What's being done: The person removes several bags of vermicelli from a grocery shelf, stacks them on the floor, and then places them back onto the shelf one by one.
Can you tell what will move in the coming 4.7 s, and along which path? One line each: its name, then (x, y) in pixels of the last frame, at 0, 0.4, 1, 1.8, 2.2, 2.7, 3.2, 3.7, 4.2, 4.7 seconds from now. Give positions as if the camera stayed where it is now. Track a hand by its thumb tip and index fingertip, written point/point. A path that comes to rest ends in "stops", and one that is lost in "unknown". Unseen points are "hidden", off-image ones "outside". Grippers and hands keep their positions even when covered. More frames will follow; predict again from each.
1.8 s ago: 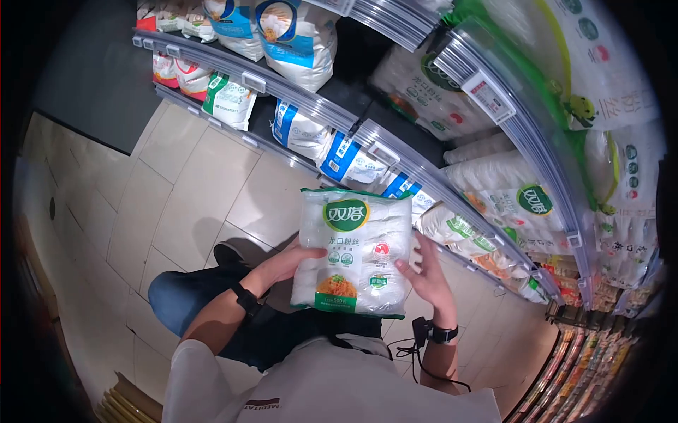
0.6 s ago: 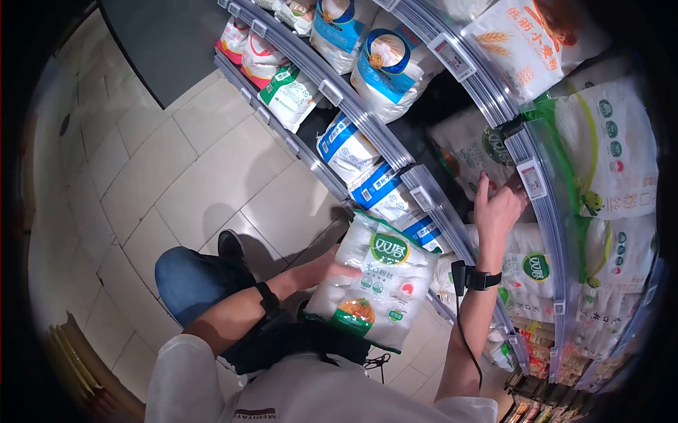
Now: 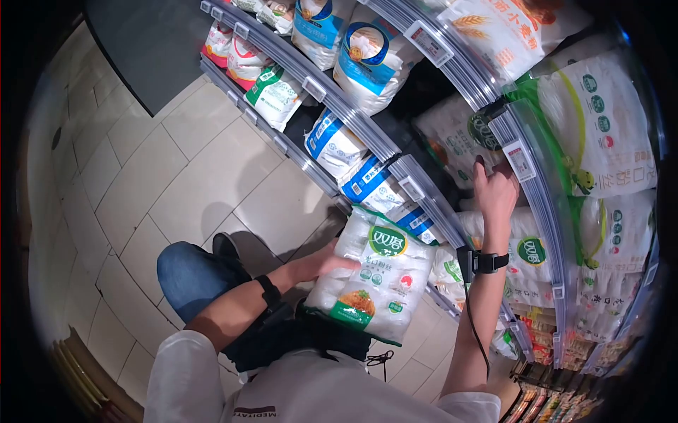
white and green vermicelli bag: (373, 276) (375, 276) (374, 276) (373, 276) (332, 284) (303, 287) (294, 292) (291, 292) (310, 284) (313, 289)
white and green vermicelli bag: (464, 143) (463, 150) (452, 175) (459, 210) (417, 282) (418, 285) (429, 298) (423, 291) (377, 284) (376, 285)
left hand: (360, 269)/(368, 242) (362, 269)/(368, 241) (363, 268)/(372, 245) (363, 267)/(372, 246) (357, 264)/(363, 246) (330, 254)/(333, 252) (330, 247)/(332, 250) (325, 246)/(328, 249) (337, 258)/(339, 249) (342, 260)/(343, 248)
right hand: (476, 162)/(498, 161) (455, 179)/(488, 162) (450, 201)/(483, 168) (512, 231)/(526, 233) (479, 280)/(479, 269) (482, 300)/(474, 290) (490, 306)/(475, 293) (486, 289)/(479, 274) (469, 313)/(450, 289) (438, 329)/(434, 314)

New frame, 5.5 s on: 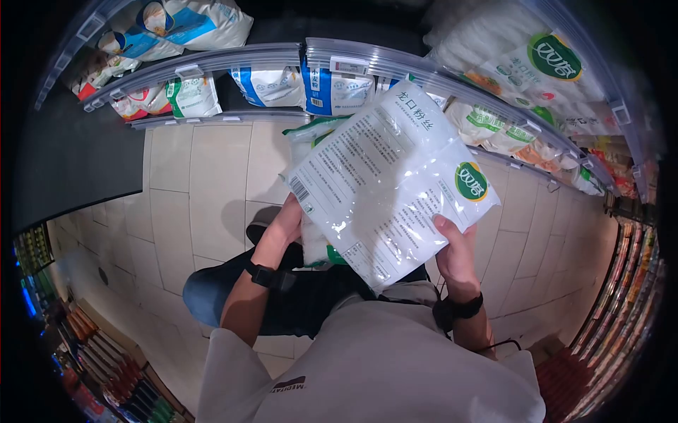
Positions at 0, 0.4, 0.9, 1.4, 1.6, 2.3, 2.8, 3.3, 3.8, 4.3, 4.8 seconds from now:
white and green vermicelli bag: (316, 241) (347, 193) (322, 188) (345, 202) (329, 202) (339, 208) (315, 227) (333, 208) (331, 206) (345, 207) (331, 200)
white and green vermicelli bag: hidden (406, 171) (405, 179) (417, 206) (399, 204) (424, 205) (425, 241) (410, 184) (409, 187) (407, 190) (406, 193)
white and green vermicelli bag: (390, 183) (510, 192) (491, 209) (447, 218) (435, 217) (492, 223) (454, 211) (425, 202) (427, 185) (436, 188) (422, 190)
left hand: (318, 192)/(323, 178) (297, 199)/(314, 189) (259, 208)/(286, 189) (282, 211)/(304, 199) (279, 214)/(301, 202) (276, 224)/(309, 208) (241, 239)/(274, 216) (268, 224)/(298, 203) (271, 221)/(300, 204) (291, 221)/(317, 207) (274, 209)/(300, 196)
right hand: (436, 220)/(444, 191) (564, 229)/(550, 199) (538, 222)/(523, 207) (453, 202)/(444, 184) (439, 213)/(430, 196) (501, 270)/(520, 247) (394, 272)/(404, 243) (405, 224)/(416, 173) (428, 186)/(434, 180) (432, 209)/(427, 195) (418, 254)/(407, 197)

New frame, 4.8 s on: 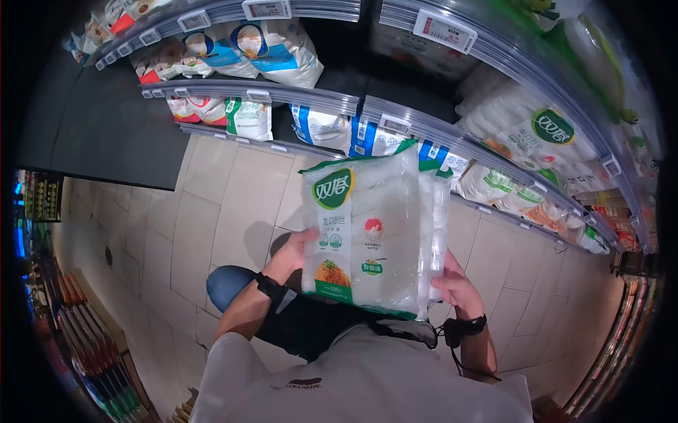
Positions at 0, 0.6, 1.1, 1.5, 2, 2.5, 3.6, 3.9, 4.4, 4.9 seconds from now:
white and green vermicelli bag: (363, 233) (319, 236) (320, 236) (324, 218) (351, 220) (354, 190) (353, 181) stops
white and green vermicelli bag: (426, 235) (372, 234) (363, 227) (367, 211) (362, 249) (357, 209) (357, 197) stops
white and green vermicelli bag: (440, 233) (401, 216) (383, 220) (378, 221) (355, 263) (356, 225) (357, 211) stops
white and green vermicelli bag: (418, 55) (418, 55) (418, 55) (418, 55) (418, 55) (418, 55) (418, 55) (409, 40) (423, 43) (422, 42)
left hand: (313, 232)/(336, 226) (288, 245)/(307, 233) (292, 229)/(310, 231) (308, 206)/(323, 213) (349, 202)/(354, 215) (357, 180)/(350, 188) (340, 219)/(354, 184) (340, 223)/(354, 187) stops
right hand: (431, 282)/(427, 237) (414, 272)/(389, 217) (373, 269)/(361, 230) (352, 258)/(350, 232) (339, 259)/(343, 243) (339, 222)/(361, 219) (428, 73)/(450, 59) (423, 17)/(442, 3) (447, 33)/(467, 32) (449, 25)/(458, 35)

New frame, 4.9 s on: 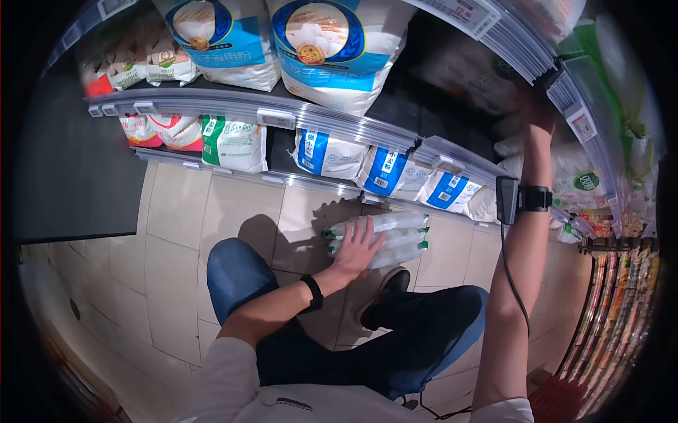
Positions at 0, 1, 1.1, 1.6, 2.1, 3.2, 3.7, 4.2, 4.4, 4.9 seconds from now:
white and green vermicelli bag: (471, 72) (465, 139) (465, 144) (463, 150) (458, 153) (460, 157) (476, 176) (490, 239) (497, 266) (450, 294)
right hand: (519, 71)/(519, 78) (449, 183)/(457, 185) (444, 196)/(454, 199) (458, 198)/(447, 195) (459, 194)/(448, 191) (469, 187)/(456, 195) (498, 181)/(480, 170) (559, 289)/(550, 274) (550, 295)/(541, 275) (460, 304)/(463, 315)

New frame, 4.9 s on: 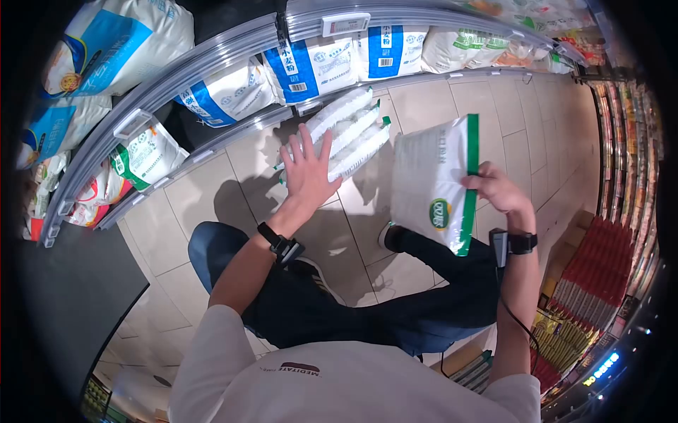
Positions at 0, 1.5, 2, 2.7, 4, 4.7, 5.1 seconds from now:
white and green vermicelli bag: (434, 182) (367, 177) stops
left hand: (337, 180)/(327, 131) (337, 176)/(325, 128) (345, 176)/(326, 128) (355, 197)/(331, 136) (360, 200)/(334, 144) stops
right hand: (461, 182)/(472, 194) (402, 150)/(402, 155) (388, 153)/(384, 149) (437, 130)/(437, 123) unknown

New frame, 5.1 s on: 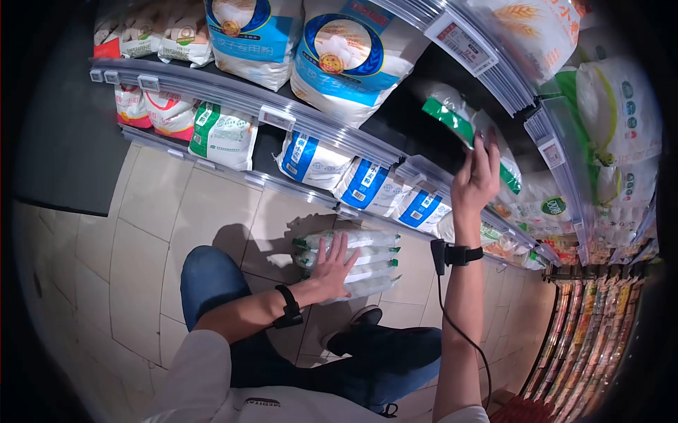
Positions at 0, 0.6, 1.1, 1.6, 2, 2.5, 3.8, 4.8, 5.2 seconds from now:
white and green vermicelli bag: (469, 132) (452, 145) (447, 170) (442, 173) (444, 173) (465, 187) (377, 335) (349, 319) (357, 304)
right hand: (474, 152)/(480, 130) (472, 186)/(469, 167) (453, 215)/(456, 210) (441, 218)/(427, 225) (465, 202)/(446, 189) (502, 218)/(490, 193) (400, 340)/(395, 343) (387, 308)/(375, 312) (368, 296)/(358, 303)

